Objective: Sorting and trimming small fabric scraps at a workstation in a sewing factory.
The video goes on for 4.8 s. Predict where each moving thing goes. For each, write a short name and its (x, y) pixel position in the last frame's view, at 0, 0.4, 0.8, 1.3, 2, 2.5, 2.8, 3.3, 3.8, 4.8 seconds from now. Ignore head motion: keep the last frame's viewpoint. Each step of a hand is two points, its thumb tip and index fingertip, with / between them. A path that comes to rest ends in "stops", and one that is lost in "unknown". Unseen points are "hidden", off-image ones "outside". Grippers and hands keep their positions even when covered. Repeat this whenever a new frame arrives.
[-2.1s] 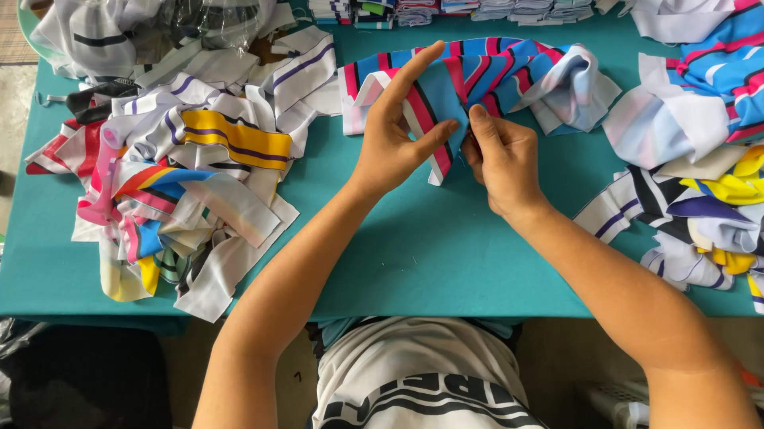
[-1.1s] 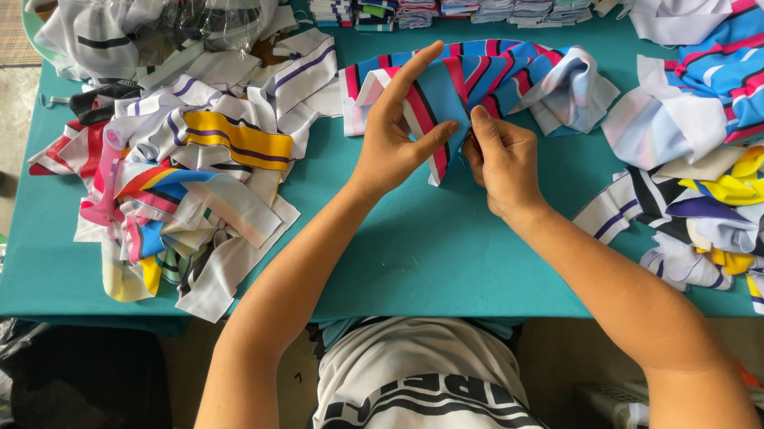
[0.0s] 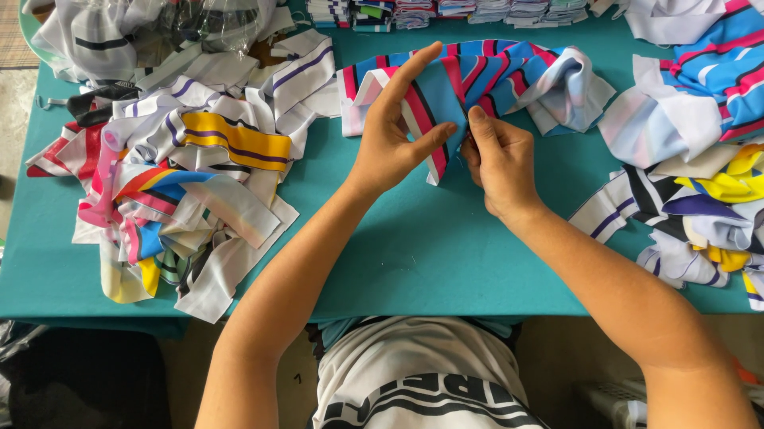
left hand: (457, 124)/(433, 51) (459, 126)/(437, 52) (457, 125)/(434, 52) (458, 128)/(437, 53) (462, 134)/(445, 59) (464, 136)/(449, 59) (469, 140)/(456, 65) (469, 143)/(457, 67) (470, 143)/(456, 66) (472, 152)/(461, 67)

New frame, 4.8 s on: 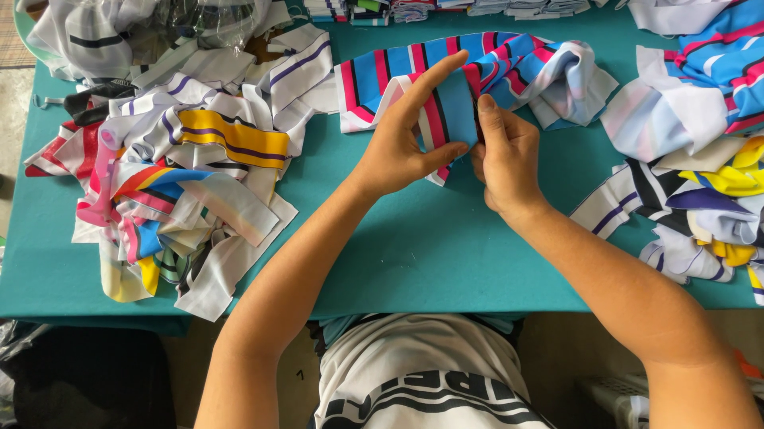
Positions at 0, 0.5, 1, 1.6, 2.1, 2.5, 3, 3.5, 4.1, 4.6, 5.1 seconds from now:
blue and pink striped fabric piece: (492, 83) (494, 83) (492, 85) (464, 93) (480, 103) (486, 101) (494, 86) (498, 83) (497, 84) (506, 100) (495, 82)
small thread snips: (480, 122) (480, 123) (479, 122) (565, 66) (562, 78) (569, 50) (463, 127) (469, 117) (468, 124) (460, 129) (507, 119)
left hand: (471, 146)/(459, 58) (471, 153)/(463, 62) (467, 144)/(454, 59) (379, 64)/(389, 43) (400, 91)/(398, 65) (403, 90)/(412, 49) (431, 99)/(423, 41) (448, 112)/(433, 49) (435, 117)/(435, 48) (439, 101)/(431, 56) (430, 88)/(419, 46)
right hand: (485, 100)/(493, 146) (487, 98)/(493, 145) (488, 97)/(486, 144) (559, 66)/(560, 50) (518, 79)/(546, 70) (564, 61)/(570, 37) (467, 106)/(442, 145) (476, 101)/(474, 143) (472, 106)/(466, 127) (461, 106)/(456, 146) (478, 117)/(500, 136)

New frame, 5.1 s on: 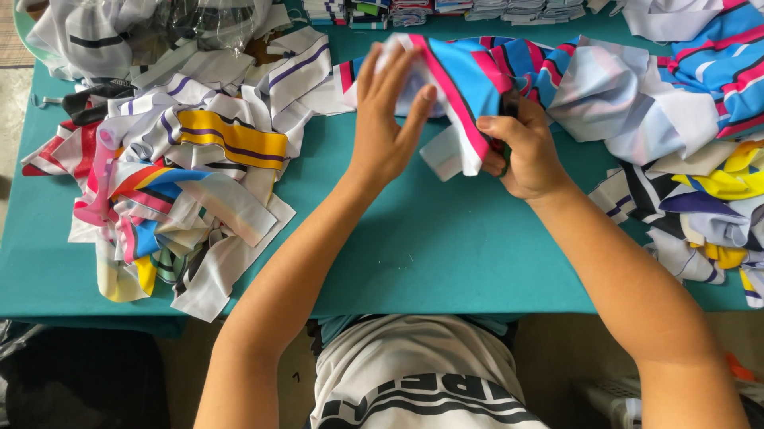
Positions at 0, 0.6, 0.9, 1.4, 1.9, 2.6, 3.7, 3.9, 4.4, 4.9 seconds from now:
blue and pink striped fabric piece: (495, 86) (486, 104) (468, 116) (478, 98) (473, 96) (494, 74) (497, 91) stops
small thread snips: (507, 123) (484, 164) (563, 98) (552, 74) (535, 77) (485, 107) (450, 132) (457, 128) (460, 119) (458, 116)
left hand: (431, 91)/(420, 50) (412, 83)/(408, 89) (379, 78)/(367, 50) (420, 103)/(415, 58) (422, 123)/(441, 114) (431, 109)/(429, 43) (422, 107)/(398, 30) (434, 116)/(410, 25) (442, 121)/(453, 77) (444, 128)/(456, 81)
right hand: (479, 120)/(500, 140) (456, 191)/(457, 164) (535, 119)/(538, 108) (528, 87)/(540, 95) (511, 90)/(526, 73) (446, 126)/(451, 101) (459, 115)/(428, 141) (463, 111)/(478, 157) (469, 110)/(457, 143) (466, 110)/(459, 145)

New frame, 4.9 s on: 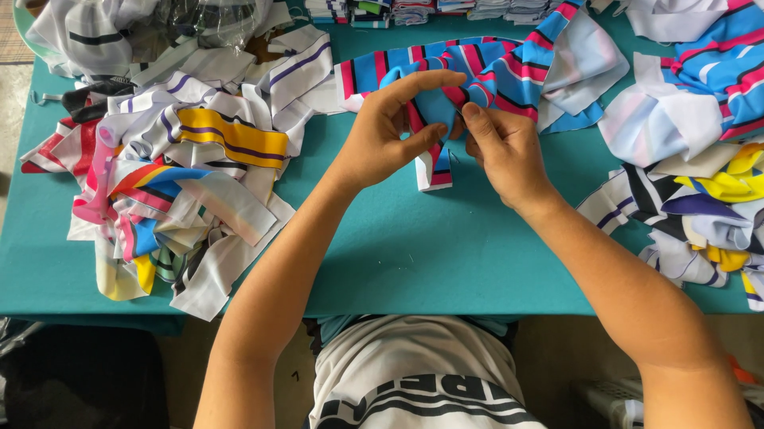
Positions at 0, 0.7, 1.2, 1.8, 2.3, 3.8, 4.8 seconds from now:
left hand: (448, 127)/(460, 80) (448, 126)/(458, 72) (452, 131)/(463, 77) (452, 131)/(461, 75) (452, 132)/(460, 74) (455, 145)/(472, 78) (451, 153)/(476, 77)
right hand: (470, 110)/(462, 145) (468, 109)/(460, 143) (469, 110)/(462, 147) (469, 109)/(460, 145) (469, 109)/(458, 145) (470, 109)/(479, 151) (470, 108)/(476, 152)

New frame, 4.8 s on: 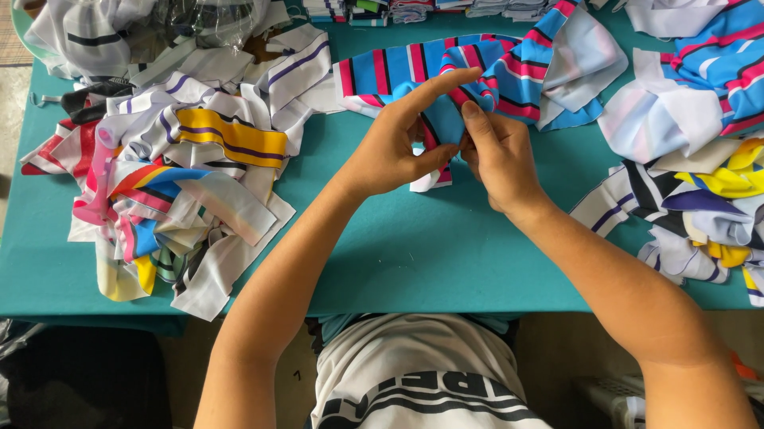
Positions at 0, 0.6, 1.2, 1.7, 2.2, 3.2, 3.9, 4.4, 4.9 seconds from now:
blue and pink striped fabric piece: (504, 86) (505, 86) (506, 88) (505, 89) (506, 88) (478, 105) (473, 114) (480, 99) (487, 87)
small thread snips: (464, 124) (467, 124) (469, 125) (466, 126) (464, 125) (548, 71) (547, 78) (574, 34) (481, 87)
left hand: (450, 151)/(476, 75) (457, 155)/(478, 77) (454, 157)/(478, 78) (449, 161)/(477, 77) (450, 163)/(479, 79) (399, 75)/(415, 57) (393, 90)/(370, 60) (408, 73)/(385, 34) (418, 106)/(386, 35)
right hand: (469, 106)/(476, 150) (473, 106)/(478, 152) (475, 106)/(481, 152) (472, 108)/(482, 153) (471, 109)/(482, 153) (507, 82)/(535, 56) (503, 91)/(528, 62) (570, 40)/(568, 22) (461, 96)/(452, 104)

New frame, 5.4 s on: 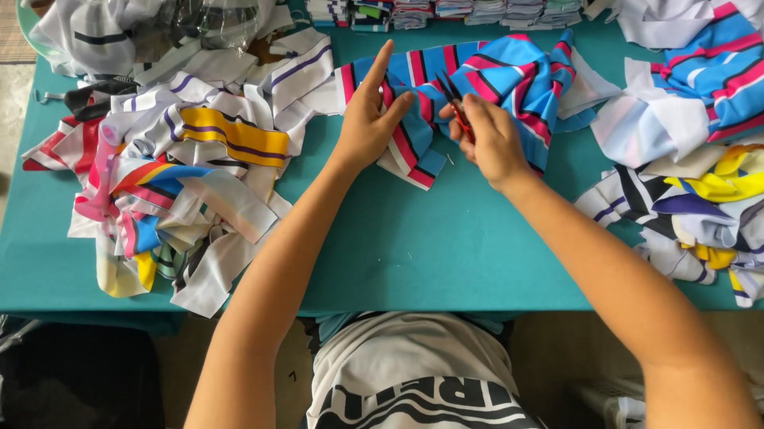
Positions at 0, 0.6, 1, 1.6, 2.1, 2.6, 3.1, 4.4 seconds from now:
blue and pink striped fabric piece: (501, 93) (482, 105) (482, 100) (481, 100) stops
small thread snips: (456, 105) (439, 135) (443, 136) (438, 136) (441, 134) (450, 117) (449, 133) (450, 131)
left hand: (411, 93)/(388, 42) (406, 110)/(379, 45) (411, 120)/(387, 43) (403, 118)/(388, 45) (415, 111)/(397, 60) (396, 96)/(389, 56) (419, 120)/(403, 54) (430, 132)/(414, 56)
right hand: (467, 96)/(443, 116) (448, 125)/(431, 153) (450, 122)/(428, 149) (445, 126)/(423, 150) (450, 130)/(442, 160) (466, 117)/(441, 138) (459, 119)/(430, 141) (455, 121)/(444, 154)

